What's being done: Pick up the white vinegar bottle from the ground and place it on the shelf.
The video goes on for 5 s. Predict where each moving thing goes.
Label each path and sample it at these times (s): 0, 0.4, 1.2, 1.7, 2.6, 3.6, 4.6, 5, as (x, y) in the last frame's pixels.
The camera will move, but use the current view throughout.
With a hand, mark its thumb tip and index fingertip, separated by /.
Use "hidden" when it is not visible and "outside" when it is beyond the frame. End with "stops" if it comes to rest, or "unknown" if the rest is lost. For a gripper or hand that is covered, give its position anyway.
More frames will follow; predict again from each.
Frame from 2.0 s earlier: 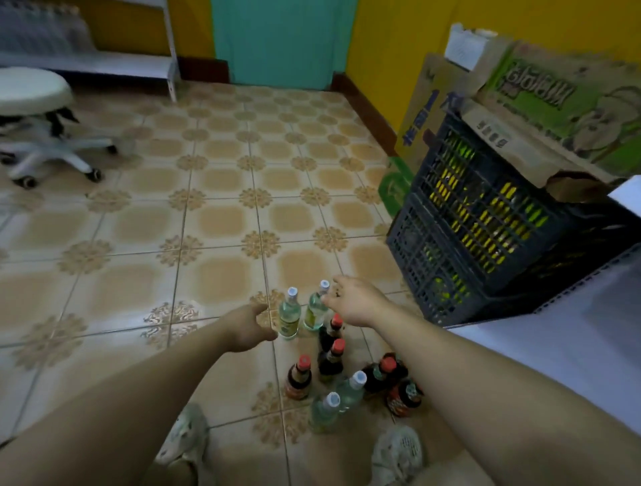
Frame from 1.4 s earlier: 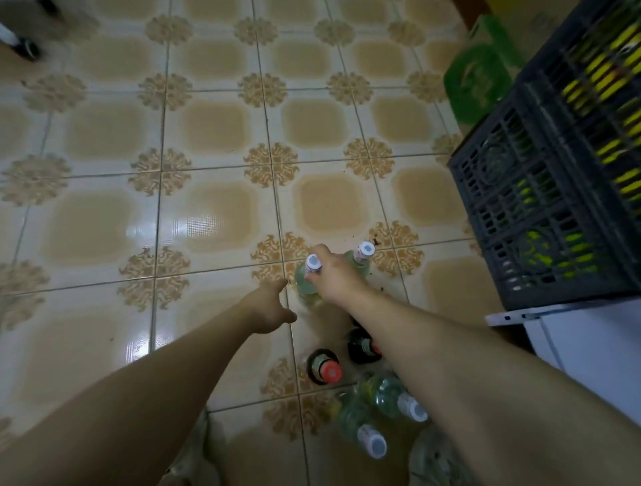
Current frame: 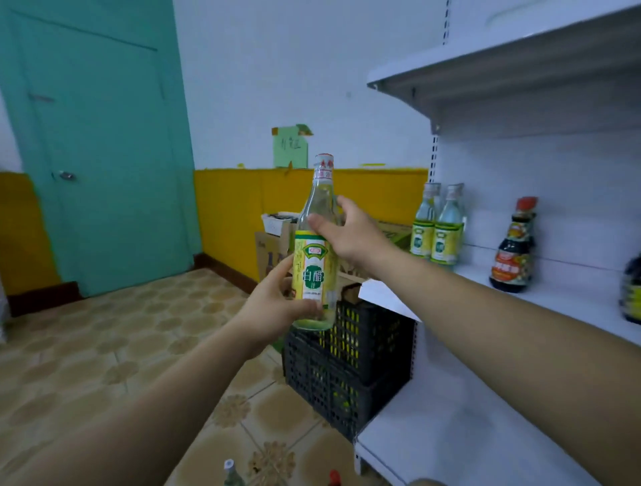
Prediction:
clear white vinegar bottle: (317, 253) (397, 233) (443, 243) (421, 230) stops
clear white vinegar bottle: (232, 475) (232, 475) (232, 475) (232, 475) (232, 475) (232, 475) (228, 476) (223, 411)
left hand: (320, 310)/(307, 254) (390, 289)/(389, 233) (414, 284)/(406, 272) (417, 286)/(411, 275) (413, 282)/(407, 269) (244, 471)/(229, 444) outside (219, 460)/(211, 428)
right hand: (307, 210)/(326, 194) (389, 215)/(403, 193) (433, 238)/(455, 215) (410, 227)/(435, 207) (410, 231)/(435, 212) (268, 409)/(283, 385) (228, 451)/(228, 447) (229, 356)/(231, 348)

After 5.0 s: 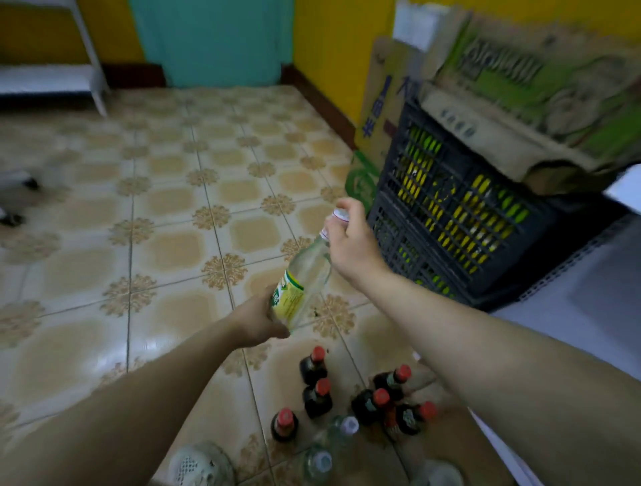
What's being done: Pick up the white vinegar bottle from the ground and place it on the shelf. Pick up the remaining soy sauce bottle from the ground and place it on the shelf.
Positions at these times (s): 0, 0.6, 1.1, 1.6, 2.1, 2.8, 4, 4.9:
clear white vinegar bottle: (303, 278) outside outside outside outside outside outside outside
left hand: (291, 332)/(285, 286) outside/(627, 155) outside outside outside outside (436, 306)/(406, 240) (295, 376)/(281, 348)

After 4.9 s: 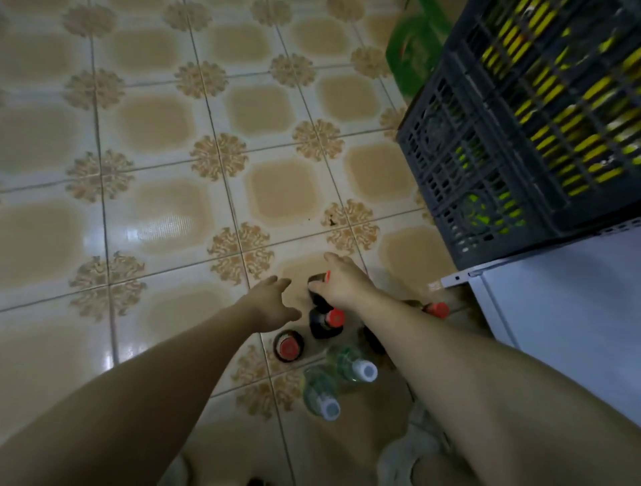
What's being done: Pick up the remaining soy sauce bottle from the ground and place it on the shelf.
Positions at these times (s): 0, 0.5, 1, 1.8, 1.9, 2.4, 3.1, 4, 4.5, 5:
left hand: (302, 309)/(286, 273) (303, 312)/(290, 268) (392, 322)/(372, 114) unknown
right hand: (310, 278)/(325, 250) (326, 270)/(324, 241) unknown

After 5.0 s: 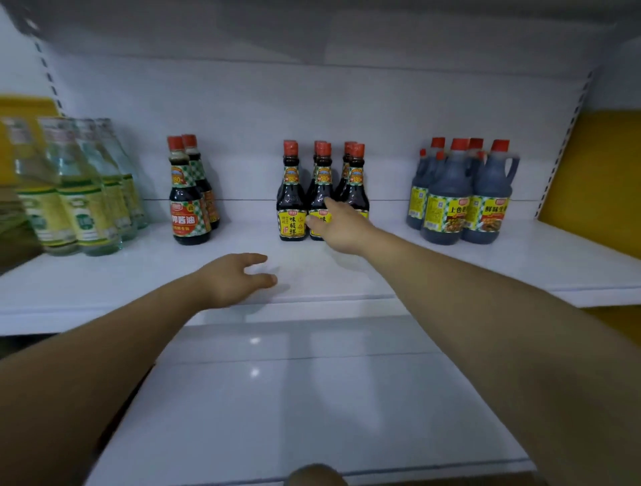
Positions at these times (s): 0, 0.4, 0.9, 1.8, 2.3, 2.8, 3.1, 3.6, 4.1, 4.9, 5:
yellow-label soy sauce bottle: outside outside outside outside outside hidden hidden hidden (245, 236) (301, 219) (295, 214)
left hand: (277, 276)/(268, 256) (47, 423)/(41, 368) outside outside outside outside unknown
right hand: (305, 215)/(326, 197) (63, 302)/(108, 256) outside outside outside unknown

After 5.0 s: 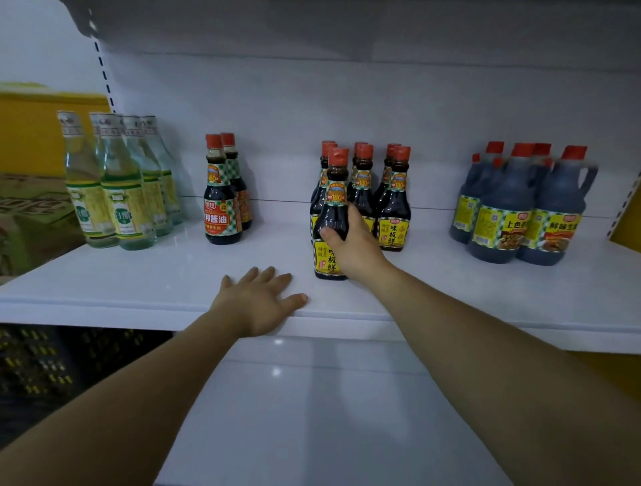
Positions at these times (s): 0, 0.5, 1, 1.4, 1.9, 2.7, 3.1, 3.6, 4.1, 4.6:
left hand: (303, 294)/(291, 269) (302, 294)/(291, 270) (292, 303)/(284, 279) (126, 399)/(113, 347) outside outside outside outside outside (8, 445)/outside
right hand: (322, 224)/(346, 199) (317, 216)/(333, 196) (316, 213)/(347, 193) (174, 273)/(202, 229) outside outside outside outside unknown

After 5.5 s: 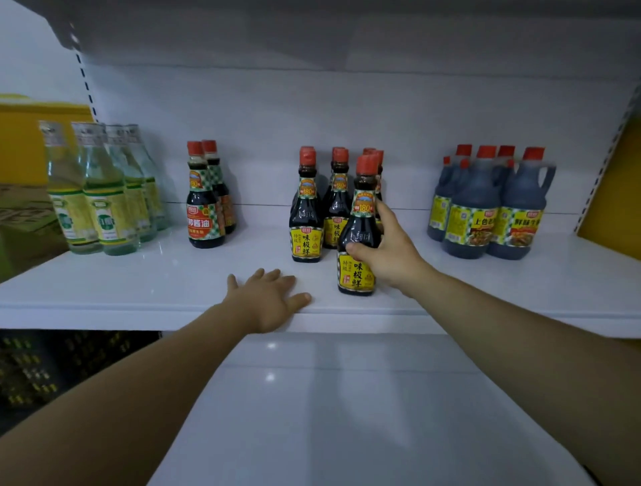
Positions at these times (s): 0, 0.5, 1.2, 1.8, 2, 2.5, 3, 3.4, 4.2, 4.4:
yellow-label soy sauce bottle: (360, 233) (341, 218) (340, 218) (332, 233) hidden hidden hidden hidden hidden hidden
left hand: (309, 293)/(295, 273) (309, 293)/(296, 271) (305, 293)/(289, 271) (18, 460)/outside outside outside outside outside unknown
right hand: (347, 246)/(367, 200) (331, 226)/(353, 199) (322, 230)/(357, 195) outside/(40, 264) outside outside outside outside unknown

